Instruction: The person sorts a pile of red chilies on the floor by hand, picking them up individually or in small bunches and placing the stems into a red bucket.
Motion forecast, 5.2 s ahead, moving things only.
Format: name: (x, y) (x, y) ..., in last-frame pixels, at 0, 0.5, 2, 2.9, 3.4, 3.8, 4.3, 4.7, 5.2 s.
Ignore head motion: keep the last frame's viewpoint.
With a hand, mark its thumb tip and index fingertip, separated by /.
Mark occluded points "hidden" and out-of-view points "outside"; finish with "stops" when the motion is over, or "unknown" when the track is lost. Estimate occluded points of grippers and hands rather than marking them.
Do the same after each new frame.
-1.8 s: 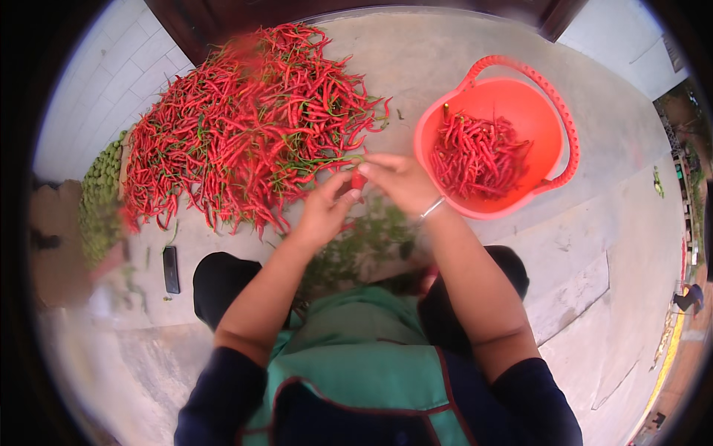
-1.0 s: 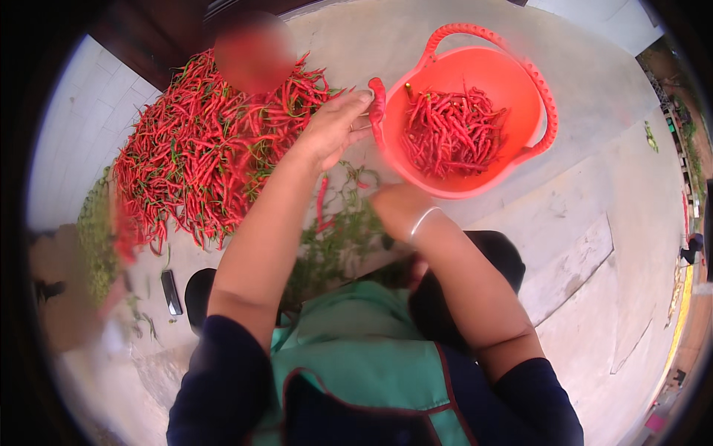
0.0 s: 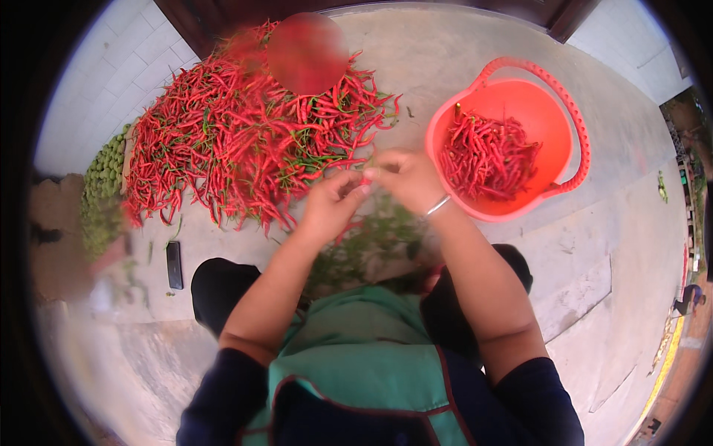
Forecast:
slender red chili: (364, 183) (475, 121) hidden hidden hidden hidden hidden hidden hidden
bunch of red chilies: hidden hidden (276, 173) (315, 168) (285, 158) (286, 160) (282, 162) (291, 152) hidden
left hand: (366, 189)/(367, 182) (473, 129)/(468, 125) (251, 148)/(259, 142) (323, 180)/(334, 174) (291, 154)/(300, 148) (295, 156)/(302, 149) (280, 149)/(297, 142) (288, 143)/(298, 137) (409, 141)/(403, 141)
right hand: (370, 171)/(372, 167) (419, 223)/(416, 219) (307, 205)/(317, 204) (329, 152)/(333, 148) (323, 173)/(333, 174) (314, 177)/(317, 182) (308, 189)/(312, 196) (339, 189)/(344, 189) (420, 199)/(418, 196)

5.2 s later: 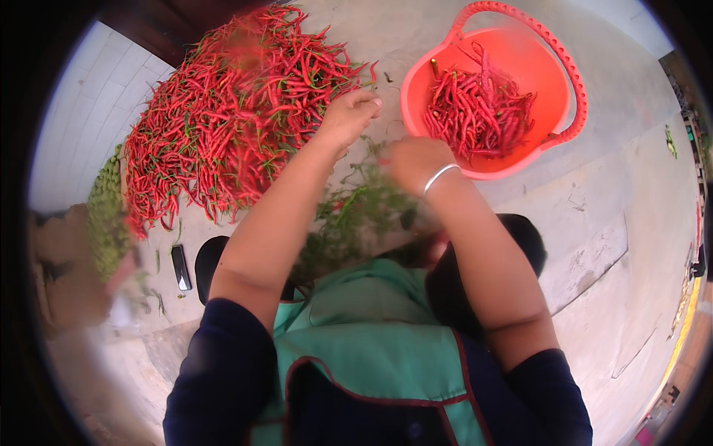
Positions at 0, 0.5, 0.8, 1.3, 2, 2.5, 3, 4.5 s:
green chili: hidden (296, 202) (193, 248) (156, 300) (156, 300) (156, 300) (156, 300) hidden
thin red chili: hidden hidden hidden hidden (237, 196) (245, 171) (306, 160) hidden
left hand: (381, 104)/(378, 106) (304, 174)/(301, 180) (174, 254)/(181, 254) (150, 284)/(161, 278) (231, 200)/(228, 195) (248, 174)/(244, 153) (277, 154)/(281, 139) (241, 148)/(244, 153)
right hand: (401, 163)/(400, 160) (369, 158)/(375, 144) (333, 187)/(330, 175) (225, 201)/(223, 188) (237, 196)/(241, 189) (244, 159)/(246, 159) (308, 127)/(305, 131) (273, 171)/(277, 166)

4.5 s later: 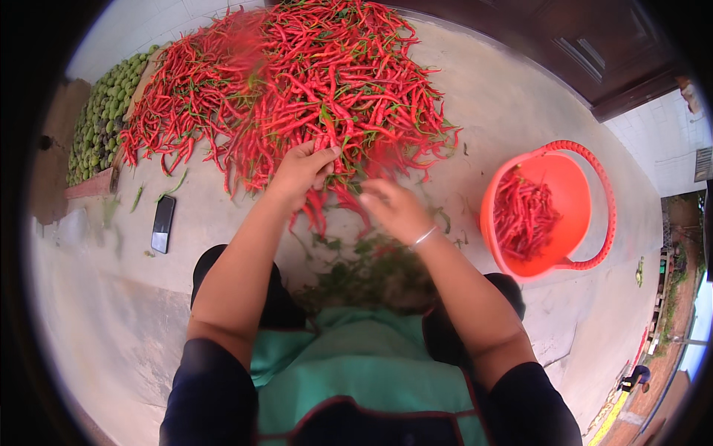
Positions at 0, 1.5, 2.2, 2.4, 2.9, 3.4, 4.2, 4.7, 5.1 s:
bunch of red chilies: (323, 156) (365, 237) (369, 251) (372, 269) (353, 280) (365, 271) hidden hidden hidden
small red chili: hidden hidden hidden hidden hidden hidden (337, 232) (377, 238) (381, 247)
left hand: (336, 151)/(334, 156) (380, 230)/(384, 225) (380, 242)/(383, 238) (385, 265)/(390, 262) (379, 279)/(380, 277) (387, 261)/(386, 263) (335, 237)/(337, 229) (385, 237)/(385, 234) (384, 253)/(383, 253)
right hand: (361, 197)/(362, 192) (397, 223)/(394, 218) (385, 249)/(390, 243) (394, 238)/(384, 240) (378, 264)/(373, 262) (405, 240)/(411, 245) (392, 235)/(388, 226) (386, 231)/(384, 229) (390, 243)/(392, 240)

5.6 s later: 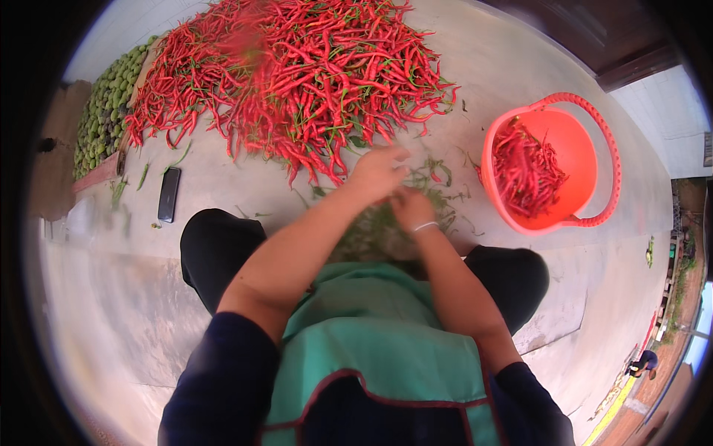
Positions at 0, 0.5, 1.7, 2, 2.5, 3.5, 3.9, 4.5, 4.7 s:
bunch of red chilies: hidden (329, 169) (374, 193) (373, 194) (376, 211) (365, 207) (365, 211) (380, 211) (373, 215)
left hand: (405, 165)/(402, 155) (328, 169)/(325, 172) (374, 180)/(387, 166) (383, 190)/(390, 165) (391, 226)/(393, 214) (383, 194)/(385, 194) (384, 200)/(386, 197) (389, 223)/(392, 216) (386, 219)/(386, 216)
right hand: (392, 199)/(394, 192) (332, 169)/(339, 161) (383, 181)/(385, 180) (384, 176)/(391, 175) (400, 169)/(399, 164) (400, 175)/(404, 172) (385, 192)/(389, 186) (401, 173)/(393, 183) (403, 177)/(407, 172)

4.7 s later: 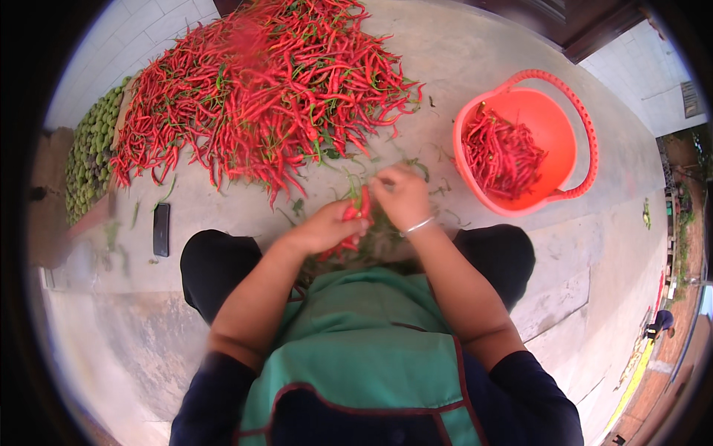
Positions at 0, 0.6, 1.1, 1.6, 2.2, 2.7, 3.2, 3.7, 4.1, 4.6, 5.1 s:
bunch of red chilies: (352, 222) (341, 227) (354, 216) (439, 150) hidden hidden hidden hidden hidden hidden hidden
bright red chili: hidden hidden hidden hidden (344, 146) (354, 145) (367, 178) (371, 203) (364, 210) (470, 144) hidden
dark red chili: hidden hidden hidden hidden hidden (384, 153) (389, 158) (396, 164) (396, 164) (392, 163) (390, 162)
plump red chili: hidden hidden hidden hidden hidden hidden (364, 156) (364, 156) (364, 156) (375, 157) (381, 158)
left hand: (364, 223)/(365, 221) (359, 218)/(357, 218) (358, 227)/(353, 217) (442, 118)/(449, 132) (344, 155)/(350, 143) (358, 145)/(367, 135) (357, 192)/(362, 169) (368, 197)/(369, 194) (367, 208)/(365, 217) (457, 127)/(460, 135) (362, 170)/(369, 159)
right hand: (374, 181)/(378, 175) (355, 199)/(359, 190) (355, 202)/(359, 198) (398, 237)/(397, 232) (394, 142)/(391, 139) (403, 136)/(406, 130) (390, 158)/(383, 157) (372, 185)/(362, 180) (366, 198)/(369, 190) (406, 204)/(405, 204) (405, 168)/(408, 164)

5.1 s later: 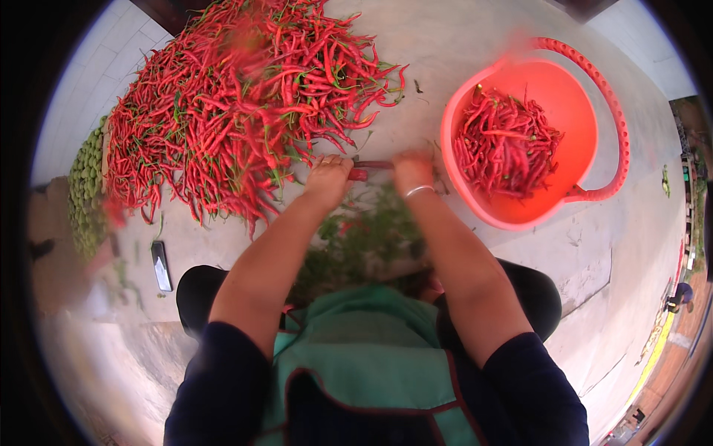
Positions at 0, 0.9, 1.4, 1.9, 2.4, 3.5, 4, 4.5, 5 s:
dark red chili: (375, 164) (324, 269) (340, 253) (389, 279) (362, 221) hidden hidden hidden hidden
plump red chili: (354, 174) (276, 291) (322, 256) (423, 280) (378, 214) hidden hidden hidden hidden
bunch of red chilies: hidden hidden hidden hidden hidden hidden (225, 90) (256, 182) (245, 171)
short red chili: hidden hidden hidden hidden hidden hidden hidden (293, 171) (317, 156)
left hand: (343, 181)/(350, 166) (326, 237)/(336, 234) (347, 223)/(353, 222) (410, 241)/(410, 244) (370, 200)/(372, 196) (264, 144)/(284, 109) (238, 93)/(237, 80) (278, 172)/(280, 156) (264, 162)/(265, 157)
right hand: (394, 168)/(398, 163) (324, 217)/(324, 214) (347, 201)/(349, 206) (401, 223)/(410, 222) (435, 199)/(438, 198) (350, 228)/(352, 216) (344, 200)/(340, 178) (296, 181)/(298, 163) (332, 136)/(337, 130)

